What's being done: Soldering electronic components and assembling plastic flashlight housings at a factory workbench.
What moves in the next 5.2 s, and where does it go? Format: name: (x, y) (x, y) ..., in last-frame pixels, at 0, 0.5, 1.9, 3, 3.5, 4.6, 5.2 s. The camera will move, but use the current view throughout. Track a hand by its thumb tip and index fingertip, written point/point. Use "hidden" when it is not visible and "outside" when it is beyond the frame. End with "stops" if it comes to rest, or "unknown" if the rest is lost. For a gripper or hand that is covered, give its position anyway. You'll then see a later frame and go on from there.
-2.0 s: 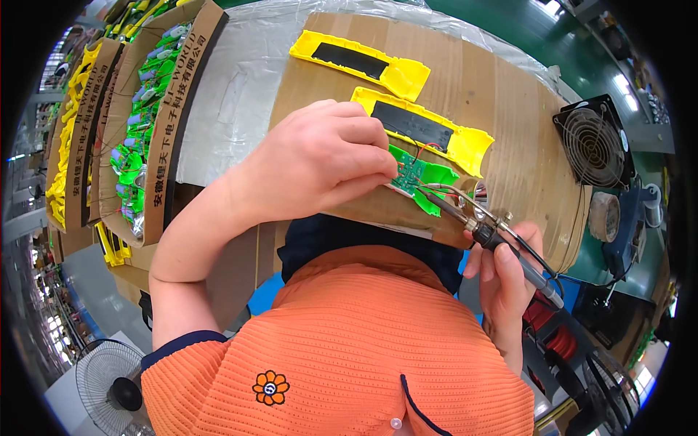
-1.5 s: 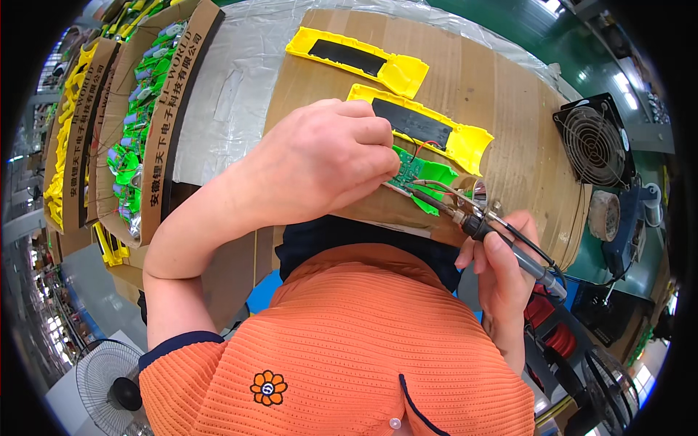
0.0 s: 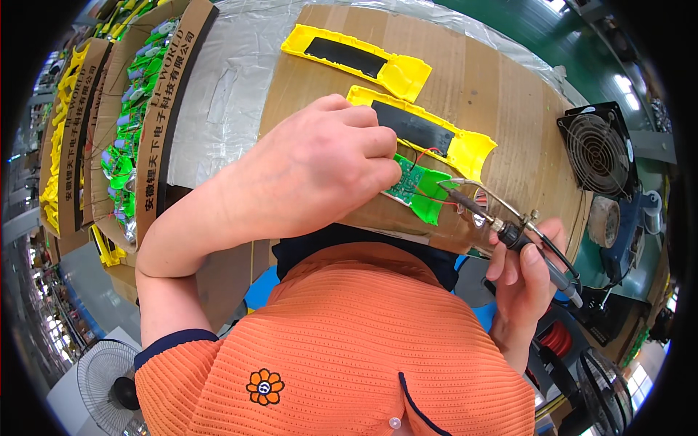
soldering iron: (513, 235) (480, 233) (546, 206) (491, 239) (487, 235) stops
right hand: (531, 246)/(532, 237) (491, 244)/(504, 236) (561, 214)/(558, 212) (505, 247)/(515, 235) (501, 242)/(509, 234) stops

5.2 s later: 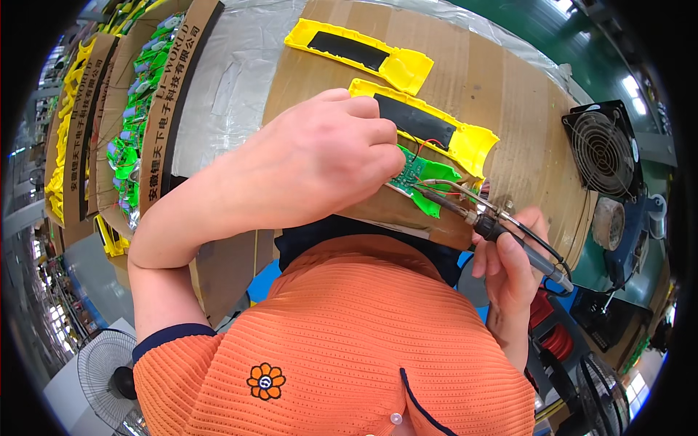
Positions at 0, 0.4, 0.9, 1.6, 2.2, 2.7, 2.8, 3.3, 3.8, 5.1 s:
soldering iron: (490, 228) (480, 225) (476, 229) (549, 200) (551, 199) (551, 206) (551, 208) (563, 193) (563, 193) (464, 185)
green flashlight half with circuit board: (411, 175) (412, 176) (413, 175) (403, 173) (403, 191) outside outside outside outside hidden
yellow flashlight half with solar panel: (423, 124) (423, 124) (423, 124) (423, 124) (422, 161) outside outside outside outside hidden
green flashlight half with circuit board: hidden hidden hidden hidden hidden hidden hidden hidden (138, 145) (365, 154)
left hand: (372, 178)/(385, 166) (370, 176)/(384, 166) (375, 176)/(387, 167) (378, 127)/(392, 106) (354, 187)/(393, 138) outside outside (384, 103)/(390, 20) (118, 158)/(128, 133) (341, 151)/(339, 146)
right hand: (503, 236)/(510, 226) (491, 234)/(503, 228) (486, 238)/(499, 232) (559, 212)/(560, 209) (562, 210)/(563, 212) (560, 217)/(561, 221) (561, 220)/(563, 223) (580, 206)/(561, 197) (577, 198)/(562, 209) (477, 194)/(489, 186)

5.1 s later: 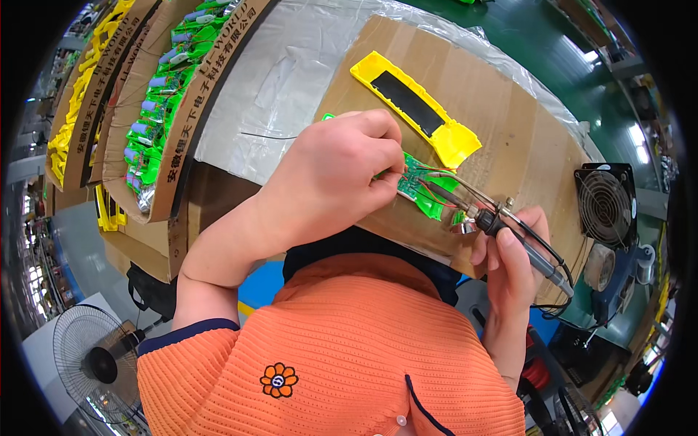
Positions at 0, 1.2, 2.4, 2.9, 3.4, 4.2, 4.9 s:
soldering iron: (491, 222) (509, 228) (552, 221) (548, 209) (532, 221) (514, 229) (525, 230)
yellow flashlight half with solar panel: (414, 108) (414, 108) (445, 127) (467, 137) (479, 194) stops
green flashlight half with circuit board: (412, 180) (411, 183) (429, 201) stops
left hand: (391, 172)/(390, 168) (390, 174)/(392, 169) (469, 205)/(479, 200) (451, 162)/(463, 149) (444, 156)/(447, 151) (450, 166)/(450, 168) (446, 165)/(448, 167)
right hand: (502, 231)/(512, 226) (526, 236)/(528, 227) (567, 231)/(563, 232) (563, 220)/(561, 217) (540, 234)/(547, 224) (524, 233)/(531, 231) (537, 234)/(540, 231)

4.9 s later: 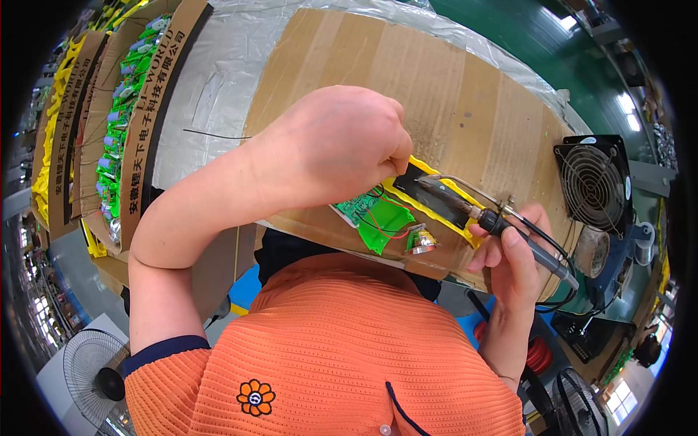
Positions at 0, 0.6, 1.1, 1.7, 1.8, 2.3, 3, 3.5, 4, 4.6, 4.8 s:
soldering iron: (493, 223) (510, 241) (508, 240) (530, 255) (523, 254) (510, 250) (505, 250) (525, 259) (517, 212) (515, 258) (500, 264)
yellow flashlight half with solar panel: (428, 193) (437, 199) (440, 200) (446, 194) (448, 199) (462, 227) (462, 227) (462, 227) (445, 174) (412, 150) (412, 150)
green flashlight half with circuit board: (362, 207) (362, 207) (362, 207) (362, 207) (362, 207) (362, 207) (362, 207) (362, 207) (411, 216) (371, 200) (371, 200)
left hand: (388, 160)/(391, 161) (387, 165)/(390, 164) (383, 200)/(398, 191) (425, 208)/(430, 199) (426, 206)/(428, 199) (424, 199)/(415, 196) (431, 199)/(419, 193) (430, 204)/(423, 196) (418, 160)/(409, 159) (284, 165)/(250, 173) (300, 160)/(305, 137)
right hand: (507, 228)/(512, 223) (522, 253)/(526, 247) (520, 250)/(522, 245) (544, 264)/(542, 252) (537, 262)/(536, 249) (522, 259)/(529, 253) (515, 258)/(527, 255) (538, 271)/(539, 265) (532, 225)/(532, 218) (531, 269)/(530, 267) (514, 277)/(516, 267)

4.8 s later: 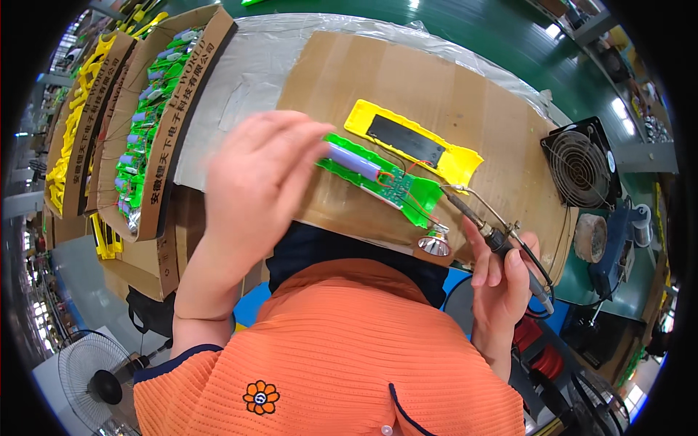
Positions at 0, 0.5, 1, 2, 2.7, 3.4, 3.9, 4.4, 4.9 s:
soldering iron: (498, 242) (480, 244) (465, 241) (517, 227) (536, 217) (530, 210) (527, 172) hidden hidden
yellow flashlight half with solar panel: (412, 142) (412, 142) (412, 142) (412, 142) (395, 153) outside stops
green flashlight half with circuit board: (378, 180) (396, 190) (398, 190) (401, 193) (391, 182) outside stops
left hand: (318, 147)/(323, 128) (369, 192)/(377, 187) (371, 191)/(369, 188) (363, 191)/(357, 188) (345, 184)/(386, 139) outside (104, 224)/(83, 236) (135, 232)/(101, 227) (133, 235)/(103, 217)
right hand: (513, 252)/(514, 244) (494, 250)/(500, 242) (478, 246)/(487, 239) (528, 236)/(529, 235) (546, 229)/(545, 232) (542, 222)/(538, 234) (557, 215)/(542, 216) (558, 211)/(545, 233) (522, 180)/(515, 186)

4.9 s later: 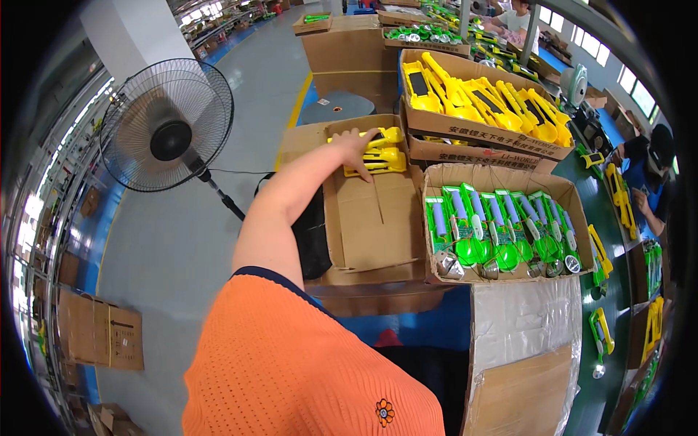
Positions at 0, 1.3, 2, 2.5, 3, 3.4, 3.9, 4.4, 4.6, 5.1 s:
stack of yellow flashlight halves: (373, 152) (551, 411) (546, 404) (546, 404) (546, 404) (546, 404) (546, 404) (541, 400) (537, 402) (530, 395)
shallow cardboard tray: (373, 205) (373, 205) (373, 205) (344, 194) outside hidden hidden hidden hidden hidden
left hand: (367, 178)/(376, 130) (534, 396)/(571, 413) (407, 286)/(410, 238) (312, 234)/(321, 230) unknown

